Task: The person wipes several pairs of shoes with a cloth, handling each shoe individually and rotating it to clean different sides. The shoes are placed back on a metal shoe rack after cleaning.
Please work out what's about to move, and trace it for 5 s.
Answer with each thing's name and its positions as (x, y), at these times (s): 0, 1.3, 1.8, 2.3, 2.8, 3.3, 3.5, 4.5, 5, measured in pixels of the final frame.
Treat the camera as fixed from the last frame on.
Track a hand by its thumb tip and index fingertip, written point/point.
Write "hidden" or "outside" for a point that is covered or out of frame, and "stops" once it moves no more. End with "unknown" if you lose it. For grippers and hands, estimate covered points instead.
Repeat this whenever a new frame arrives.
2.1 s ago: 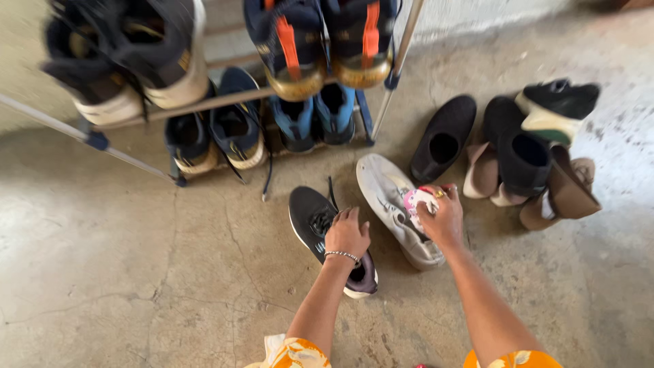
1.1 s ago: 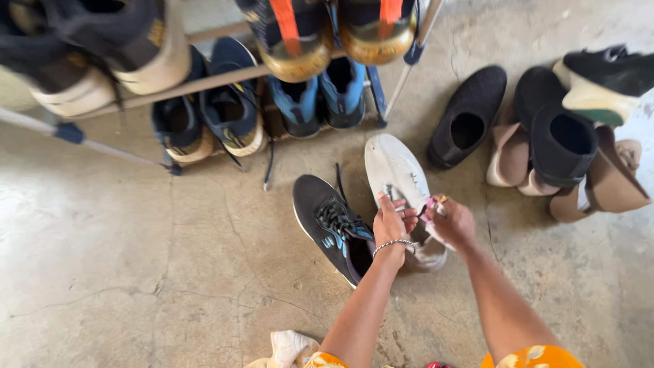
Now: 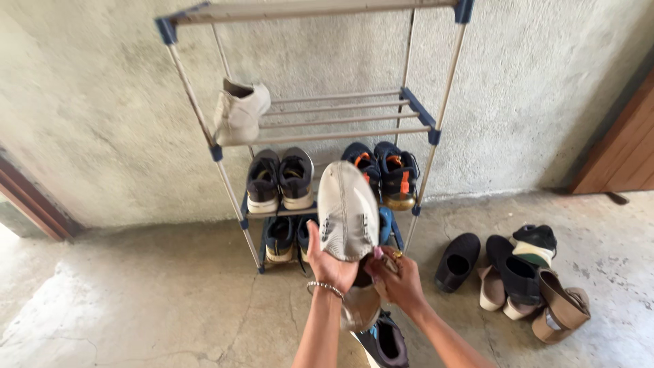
light grey sneaker with yellow stripes: (347, 237) (333, 259) (344, 269) (325, 270) (336, 274) (333, 273) (343, 271) (344, 269) (342, 287)
pink and white cloth: (380, 256) (341, 241) (353, 245) (350, 306) (348, 261) (353, 263) (344, 272) (336, 281) (371, 251)
left hand: (308, 226)/(340, 209) (315, 251)/(346, 247) (333, 259)/(354, 254) (304, 258)/(327, 255) (329, 264)/(349, 259) (309, 264)/(333, 264) (315, 259)/(344, 261) (312, 262)/(339, 262) (334, 276)/(357, 271)
right hand: (372, 261)/(370, 255) (342, 277)/(336, 260) (354, 269)/(353, 247) (364, 301)/(361, 303) (347, 283)/(348, 256) (351, 281)/(345, 271) (344, 293)/(332, 276) (349, 303)/(333, 296) (364, 276)/(359, 253)

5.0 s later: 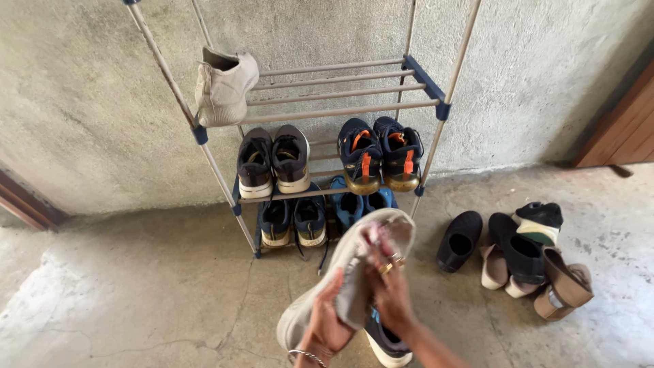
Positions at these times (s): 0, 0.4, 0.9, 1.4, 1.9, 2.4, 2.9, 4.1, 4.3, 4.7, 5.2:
light grey sneaker with yellow stripes: (345, 281) (343, 277) (335, 276) (316, 287) (316, 297) (330, 296) (323, 295) (328, 296) (324, 296) (334, 292) (337, 295)
pink and white cloth: (376, 241) (375, 242) (342, 257) (366, 237) (344, 248) (375, 263) (344, 273) (341, 275) (336, 285) (357, 282) (368, 275)
left hand: (337, 269)/(362, 262) (328, 266)/(355, 263) (321, 263)/(340, 256) (350, 272)/(354, 266) (366, 296)/(359, 278) (363, 297)/(356, 275) (359, 297)/(353, 277) (335, 288)/(339, 278) (333, 290)/(345, 278) (337, 293)/(348, 280) (357, 303)/(356, 284)
right hand: (369, 268)/(363, 244) (380, 257)/(366, 246) (369, 284)/(346, 283) (384, 260)/(375, 240) (367, 268)/(350, 263) (389, 253)/(389, 248) (350, 284)/(339, 278) (355, 286)/(336, 272) (353, 298)/(329, 284) (364, 300)/(343, 300) (370, 287)/(357, 289)

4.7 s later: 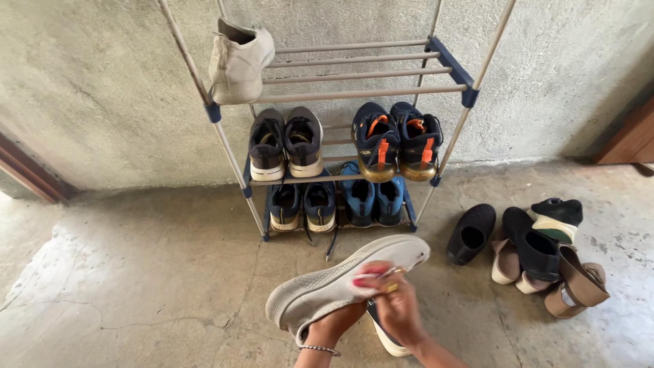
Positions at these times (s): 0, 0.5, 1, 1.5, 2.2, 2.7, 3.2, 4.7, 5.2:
light grey sneaker with yellow stripes: (342, 285) (346, 289) (347, 297) (345, 304) (363, 299) (361, 301) (356, 289) (357, 247) (368, 249)
pink and white cloth: (370, 278) (381, 272) (395, 254) (391, 264) (387, 258) (428, 243) (386, 266) (361, 218) (378, 211)
left hand: (345, 286)/(357, 274) (366, 298)/(366, 279) (368, 299)/(368, 280) (367, 301)/(369, 282) (386, 312)/(381, 287) (385, 313)/(378, 292) (381, 298)/(377, 280) (379, 252)/(379, 265) (383, 261)/(389, 263)
right hand: (376, 297)/(355, 295) (384, 284)/(369, 286) (386, 270)/(376, 266) (391, 271)/(380, 269) (390, 270)/(381, 267) (429, 249)/(426, 242) (387, 273)/(378, 266) (377, 222)/(368, 219) (384, 222)/(381, 220)

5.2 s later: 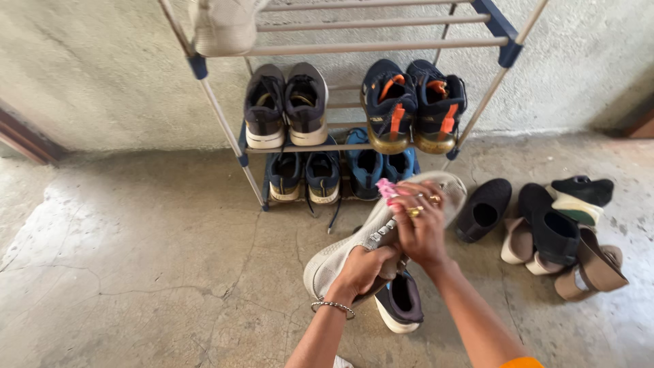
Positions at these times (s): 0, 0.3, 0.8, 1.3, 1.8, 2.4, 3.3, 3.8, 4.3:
light grey sneaker with yellow stripes: (378, 233) (380, 242) (394, 238) (384, 222) (376, 232) (363, 224) (373, 229) stops
pink and white cloth: (391, 192) (433, 179) (459, 185) (459, 184) (405, 163) (394, 197) (376, 219) (360, 243) (393, 191)
left hand: (395, 248)/(401, 249) (386, 247)/(399, 245) (359, 229)/(397, 222) (361, 221)/(367, 218) (330, 216)/(366, 202) (302, 213)/(350, 196) (328, 229)/(373, 212) (327, 233)/(370, 216) (367, 237)/(373, 223)
right hand: (398, 205)/(395, 202) (440, 188)/(438, 182) (442, 178)/(439, 180) (467, 155)/(467, 163) (405, 177)/(407, 147) (405, 209)/(404, 195) (383, 240)/(363, 218) (376, 252)/(353, 239) (394, 201)/(382, 189)

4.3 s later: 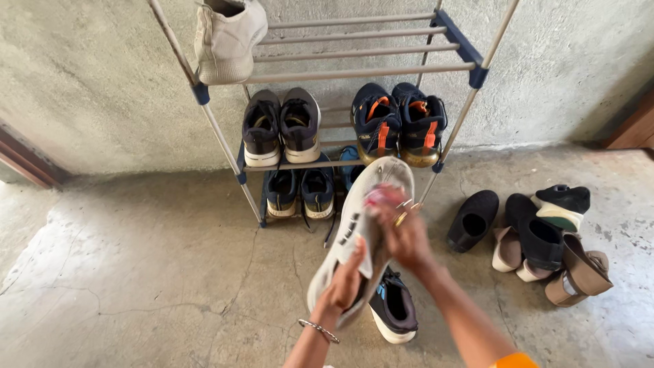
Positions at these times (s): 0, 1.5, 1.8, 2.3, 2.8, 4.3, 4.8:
light grey sneaker with yellow stripes: (360, 237) (337, 202) (314, 210) (323, 232) (314, 227) (303, 227) (371, 247)
pink and white cloth: (381, 199) (372, 204) (368, 261) (380, 257) (353, 221) (382, 224) (410, 235)
left hand: (359, 243)/(365, 232) (299, 212)/(335, 199) (264, 224)/(292, 198) (342, 230)/(345, 248) (320, 229)/(344, 228) (273, 217)/(299, 204) (359, 220)/(372, 219)
right hand: (382, 209)/(371, 199) (358, 250)/(361, 221) (371, 265)/(376, 256) (359, 266)/(373, 252) (354, 261)/(350, 228) (393, 249)/(388, 238) (417, 221)/(409, 212)

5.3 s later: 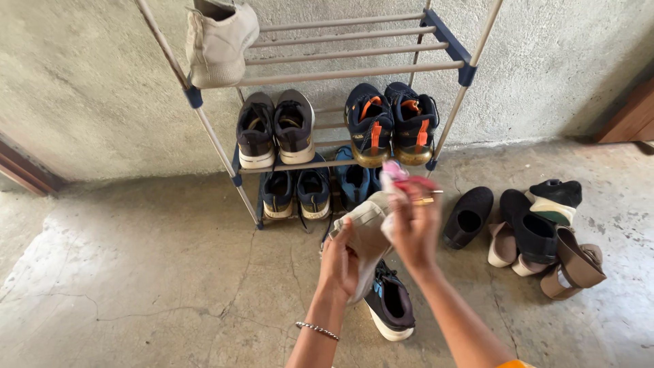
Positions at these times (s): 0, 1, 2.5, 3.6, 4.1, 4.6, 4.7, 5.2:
light grey sneaker with yellow stripes: (361, 240) (341, 234) (328, 224) (341, 218) (328, 81) (307, 66) (309, 63) (288, 47)
pink and white cloth: (394, 182) (363, 228) (385, 221) (370, 216) (370, 85) (319, 64) (316, 56) (298, 38)
left hand: (346, 217)/(360, 217) (294, 218)/(338, 214) (310, 187)/(327, 190) (312, 213)/(312, 184) (272, 182)/(243, 144) (298, 212)/(284, 178) (305, 202)/(291, 170) (313, 192)/(298, 162)
right hand: (395, 197)/(399, 189) (392, 241)/(385, 222) (378, 244)/(384, 227) (374, 216)/(369, 221) (362, 85)/(372, 71) (319, 73)/(324, 46) (319, 66)/(322, 38) (300, 40)/(298, 27)

